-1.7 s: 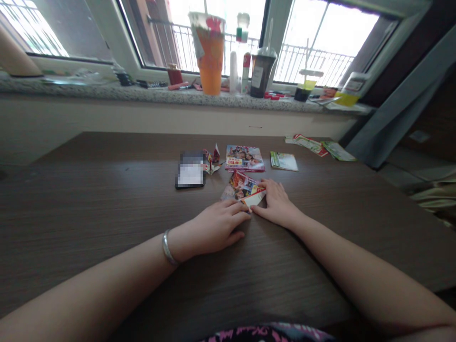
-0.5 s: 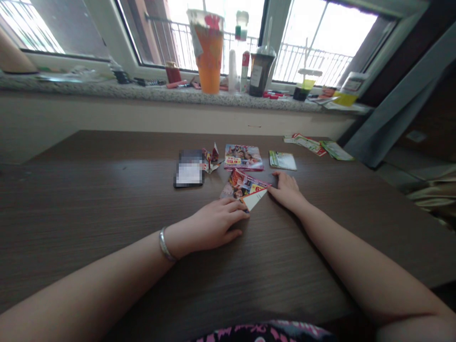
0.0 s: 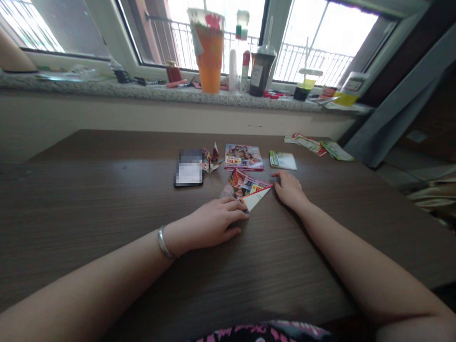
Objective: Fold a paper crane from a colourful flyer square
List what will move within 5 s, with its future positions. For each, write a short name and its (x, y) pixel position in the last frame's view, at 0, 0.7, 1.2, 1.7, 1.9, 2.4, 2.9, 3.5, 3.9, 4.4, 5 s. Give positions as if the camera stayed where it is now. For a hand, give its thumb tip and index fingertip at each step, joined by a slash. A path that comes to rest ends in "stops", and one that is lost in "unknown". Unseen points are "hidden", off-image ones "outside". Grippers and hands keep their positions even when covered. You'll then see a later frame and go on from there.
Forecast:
colourful flyer square: (245, 189) (244, 190) (244, 201) (238, 197) (241, 195) (245, 192) (256, 194) (260, 197) (261, 196) (264, 193) (264, 189)
left hand: (241, 230)/(250, 220) (236, 214)/(243, 209) (237, 212)/(238, 206) (235, 207)/(237, 195) (239, 220)/(240, 192) (235, 211)/(242, 195) (234, 217)/(245, 199) (239, 233)/(250, 204) (240, 234)/(251, 206) (238, 229)/(253, 211) (238, 229)/(256, 210)
right hand: (276, 182)/(273, 176) (264, 195)/(255, 187) (261, 202)/(251, 198) (257, 212)/(248, 201) (259, 211)/(248, 202) (257, 209)/(249, 209) (259, 206)/(258, 209) (262, 199)/(264, 202) (266, 196)/(267, 198) (271, 193)/(272, 195) (256, 203)/(257, 205)

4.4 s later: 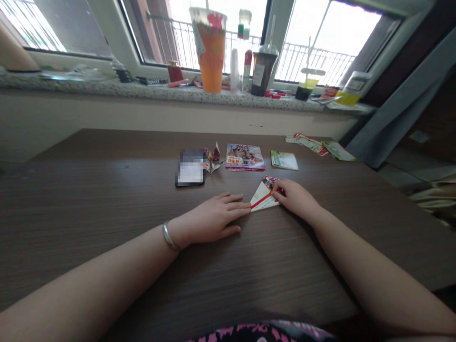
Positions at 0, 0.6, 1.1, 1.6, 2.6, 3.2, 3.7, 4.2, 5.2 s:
colourful flyer square: (266, 193) (267, 189) (266, 190) (266, 190) (265, 190) (266, 191) (266, 191) (254, 187) (253, 188)
left hand: (240, 229)/(255, 211) (240, 229)/(258, 210) (242, 227)/(257, 212) (242, 227)/(256, 214) (245, 225)/(252, 215) (240, 222)/(248, 221) (239, 223)/(253, 213) (242, 227)/(248, 218) (242, 227)/(253, 214)
right hand: (273, 193)/(274, 196) (258, 203)/(260, 205) (259, 203)/(261, 205) (257, 203)/(260, 204) (256, 202)/(259, 204) (257, 204)/(261, 205) (256, 204)/(260, 205) (255, 204)/(253, 202) (256, 205)/(254, 207)

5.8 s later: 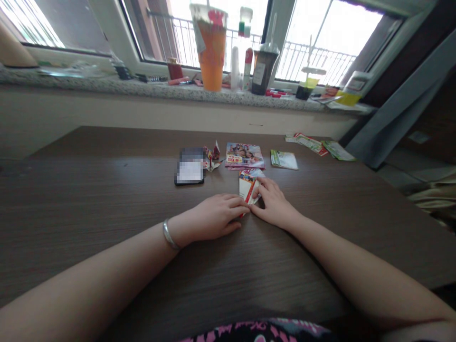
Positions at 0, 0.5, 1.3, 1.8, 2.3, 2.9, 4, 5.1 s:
colourful flyer square: (252, 188) (251, 188) (251, 189) (251, 189) (251, 189) (251, 189) (242, 202) (243, 204)
left hand: (241, 225)/(251, 214) (240, 225)/(251, 214) (239, 226)/(248, 217) (239, 226)/(245, 221) (238, 226)/(244, 222) (239, 225)/(244, 222) (237, 214)/(243, 193) (234, 212)/(235, 185)
right hand: (249, 207)/(255, 199) (253, 203)/(258, 196) (260, 193)/(265, 186) (265, 189)/(268, 187) (269, 187)/(269, 187) (274, 186)/(270, 179) (254, 205)/(247, 186) (256, 211)/(248, 195)

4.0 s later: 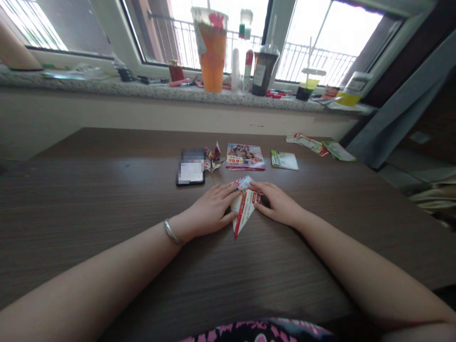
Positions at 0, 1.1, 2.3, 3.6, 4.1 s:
left hand: (239, 214)/(244, 193) (236, 212)/(236, 185) (233, 197)/(236, 198) (241, 218)/(253, 216) (241, 217)/(253, 215)
right hand: (256, 205)/(248, 186) (257, 211)/(249, 195) (259, 201)/(254, 183) (267, 199)/(262, 196) (260, 194)/(261, 193)

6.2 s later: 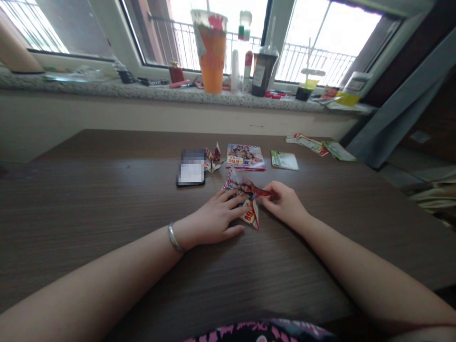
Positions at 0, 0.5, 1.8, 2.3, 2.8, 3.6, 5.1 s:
left hand: (244, 230)/(255, 208) (245, 230)/(255, 209) (245, 220)/(248, 182) (243, 213)/(249, 188) (240, 206)/(243, 185) (235, 201)/(246, 197) (241, 202)/(244, 202)
right hand: (262, 198)/(263, 196) (260, 199)/(259, 196) (257, 206)/(256, 207) (257, 205)/(258, 206) (261, 209)/(254, 203) (257, 203)/(258, 206) (261, 203)/(261, 205)

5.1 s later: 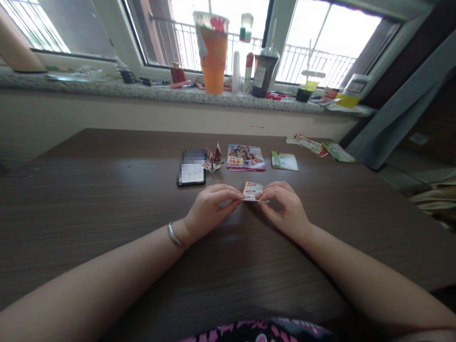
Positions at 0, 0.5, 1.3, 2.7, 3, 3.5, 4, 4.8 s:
left hand: (241, 201)/(244, 201) (243, 208)/(245, 208) (243, 207)/(244, 207) (245, 210)/(240, 214) (245, 210)/(240, 214) (245, 209)/(239, 213) (244, 209)/(240, 212) (241, 208)/(239, 210)
right hand: (261, 202)/(261, 203) (256, 207)/(255, 210) (255, 208)/(254, 209) (254, 210)/(251, 214) (256, 207)/(253, 211) (258, 204)/(255, 207) stops

